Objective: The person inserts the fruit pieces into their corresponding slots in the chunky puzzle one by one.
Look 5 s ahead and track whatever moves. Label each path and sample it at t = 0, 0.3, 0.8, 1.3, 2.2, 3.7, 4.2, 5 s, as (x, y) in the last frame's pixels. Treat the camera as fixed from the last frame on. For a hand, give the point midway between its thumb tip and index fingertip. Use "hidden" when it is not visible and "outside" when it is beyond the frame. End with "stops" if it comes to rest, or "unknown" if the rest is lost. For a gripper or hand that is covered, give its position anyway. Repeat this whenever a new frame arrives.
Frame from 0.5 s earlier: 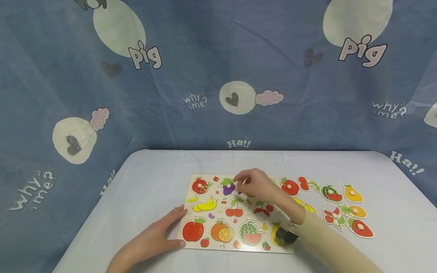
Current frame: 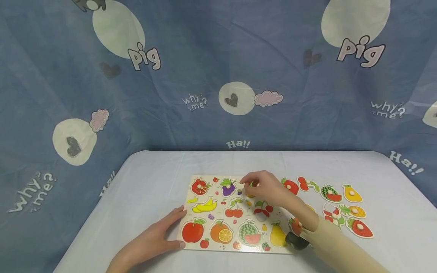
right hand: (236, 187) (244, 187) (257, 187) (270, 187) (301, 189) (342, 208) (343, 210) (347, 212)

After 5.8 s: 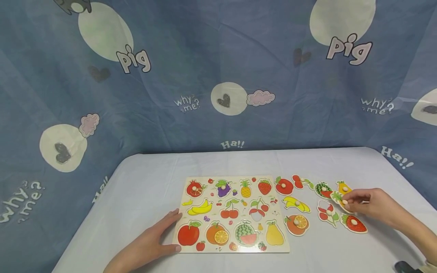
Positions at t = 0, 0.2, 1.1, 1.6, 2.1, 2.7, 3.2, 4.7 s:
pineapple puzzle piece: (342, 202) (340, 202) (323, 199) (310, 200) (301, 199) (289, 197) (278, 196) (254, 187)
right hand: (336, 205) (333, 204) (316, 199) (303, 199) (293, 199) (282, 197) (273, 197) (247, 188)

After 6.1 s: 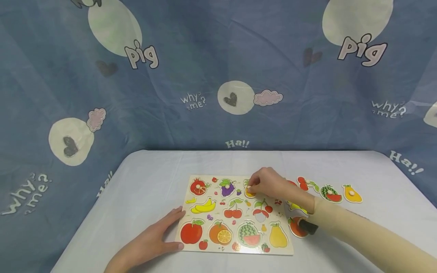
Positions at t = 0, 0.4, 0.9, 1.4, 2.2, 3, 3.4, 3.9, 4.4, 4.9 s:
right hand: (241, 190) (241, 190) (242, 189) (246, 186) (268, 181) (294, 179) (304, 183) (317, 192) (331, 205) (342, 219)

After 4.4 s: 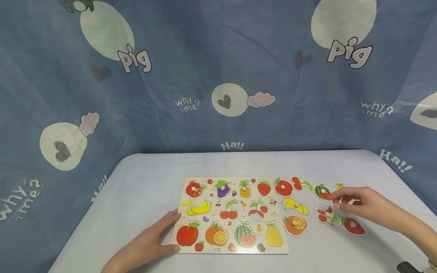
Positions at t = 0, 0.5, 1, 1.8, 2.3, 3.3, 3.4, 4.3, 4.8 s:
strawberry puzzle piece: (352, 226) (352, 226) (352, 226) (351, 226) (351, 226) (344, 221) (340, 220) (321, 209) (310, 207)
right hand: (324, 204) (335, 216) (344, 223) (343, 226) (344, 226) (336, 220) (333, 219) (313, 208) (302, 206)

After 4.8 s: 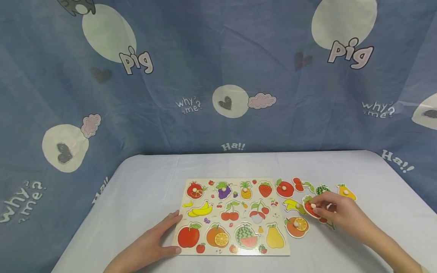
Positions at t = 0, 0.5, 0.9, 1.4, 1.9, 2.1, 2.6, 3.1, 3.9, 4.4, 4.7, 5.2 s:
strawberry puzzle piece: (312, 208) (303, 205) (295, 202) (287, 197) (281, 192) (278, 191) (271, 190) (266, 189) stops
right hand: (304, 207) (295, 205) (289, 203) (280, 197) (274, 191) (271, 191) (265, 188) (261, 187) (258, 189) (260, 187) (264, 187) (272, 193)

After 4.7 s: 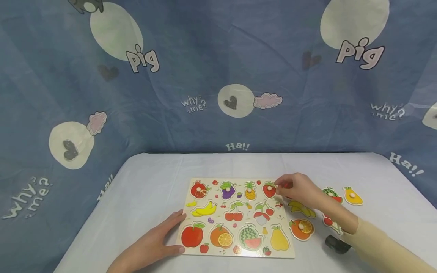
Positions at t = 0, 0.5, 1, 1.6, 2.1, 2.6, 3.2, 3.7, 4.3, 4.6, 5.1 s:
banana puzzle piece: (301, 209) (301, 209) (301, 209) (301, 209) (301, 208) (301, 209) (303, 207) (299, 208) (294, 210) (290, 212) (284, 213)
right hand: (269, 188) (277, 194) (287, 200) (294, 206) (295, 209) (295, 209) (297, 207) (293, 208) (288, 211) (284, 212) (279, 214)

